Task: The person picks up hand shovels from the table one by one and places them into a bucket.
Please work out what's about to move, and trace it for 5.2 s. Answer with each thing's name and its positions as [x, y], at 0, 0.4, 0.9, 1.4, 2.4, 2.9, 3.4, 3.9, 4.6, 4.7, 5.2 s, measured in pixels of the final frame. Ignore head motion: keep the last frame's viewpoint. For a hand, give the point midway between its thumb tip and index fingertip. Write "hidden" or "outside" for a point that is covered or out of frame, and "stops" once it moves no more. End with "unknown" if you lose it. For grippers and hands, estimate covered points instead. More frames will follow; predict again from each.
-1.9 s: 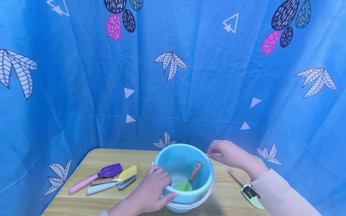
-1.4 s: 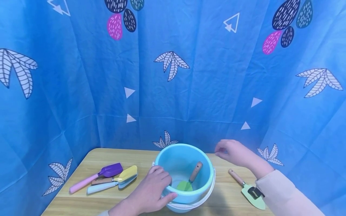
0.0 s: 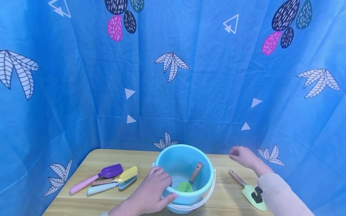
pale green shovel with wooden handle: [247, 188] [247, 188] [247, 188] [247, 188] [245, 191] [245, 191] [247, 188] [246, 184] [245, 179] [245, 179] [242, 176]
right hand: [228, 158] [230, 163] [230, 166] [230, 170] [230, 174] [230, 174] [232, 169] [231, 164] [232, 160] stops

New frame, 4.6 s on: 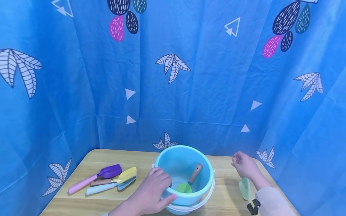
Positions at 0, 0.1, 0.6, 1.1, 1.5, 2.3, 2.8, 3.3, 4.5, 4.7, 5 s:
pale green shovel with wooden handle: [244, 181] [244, 181] [241, 177] [234, 171] [230, 166] [228, 160] [227, 155] [225, 149] [213, 150] [209, 154] [204, 158]
right hand: [231, 162] [231, 161] [232, 160] [232, 156] [231, 152] [230, 144] [229, 140] [228, 134] [218, 134] [213, 137] [207, 141]

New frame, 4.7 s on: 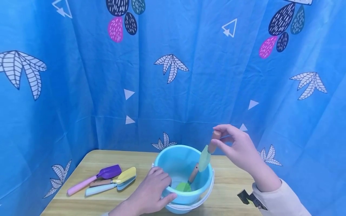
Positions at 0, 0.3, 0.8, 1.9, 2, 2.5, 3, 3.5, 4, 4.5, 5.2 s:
pale green shovel with wooden handle: [208, 152] [203, 157] [197, 164] [183, 177] [182, 178] [179, 181] [178, 182] [181, 183] [185, 183] [188, 182] [189, 182]
right hand: [212, 136] [206, 140] [198, 148] [181, 164] [179, 165] [176, 169] [176, 173] [180, 175] [186, 177] [187, 180] [190, 181]

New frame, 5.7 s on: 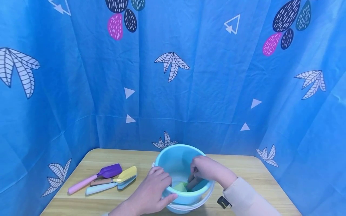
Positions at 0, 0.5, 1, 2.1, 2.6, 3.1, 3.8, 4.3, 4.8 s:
left hand: [171, 193] [171, 193] [172, 193] [172, 192] [172, 192] [174, 192] [168, 182] [157, 174] [145, 171]
right hand: [192, 176] [190, 176] [190, 174] [191, 185] [192, 194] stops

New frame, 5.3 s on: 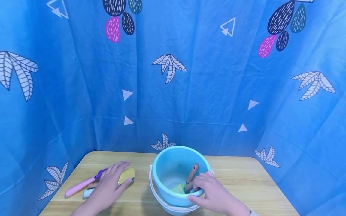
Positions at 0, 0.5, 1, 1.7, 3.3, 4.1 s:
left hand: [129, 171] [116, 170] [103, 171] [89, 175] unknown

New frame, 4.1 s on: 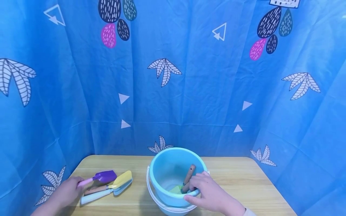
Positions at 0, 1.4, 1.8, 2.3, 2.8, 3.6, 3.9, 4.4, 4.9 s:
purple shovel with pink handle: [92, 179] [102, 163] [105, 160] [110, 154] [115, 150] [119, 147] [123, 146] [130, 149] [137, 152]
left hand: [82, 185] [90, 167] [95, 164] [99, 158] [104, 153] [109, 151] [112, 150] [119, 152] [126, 155]

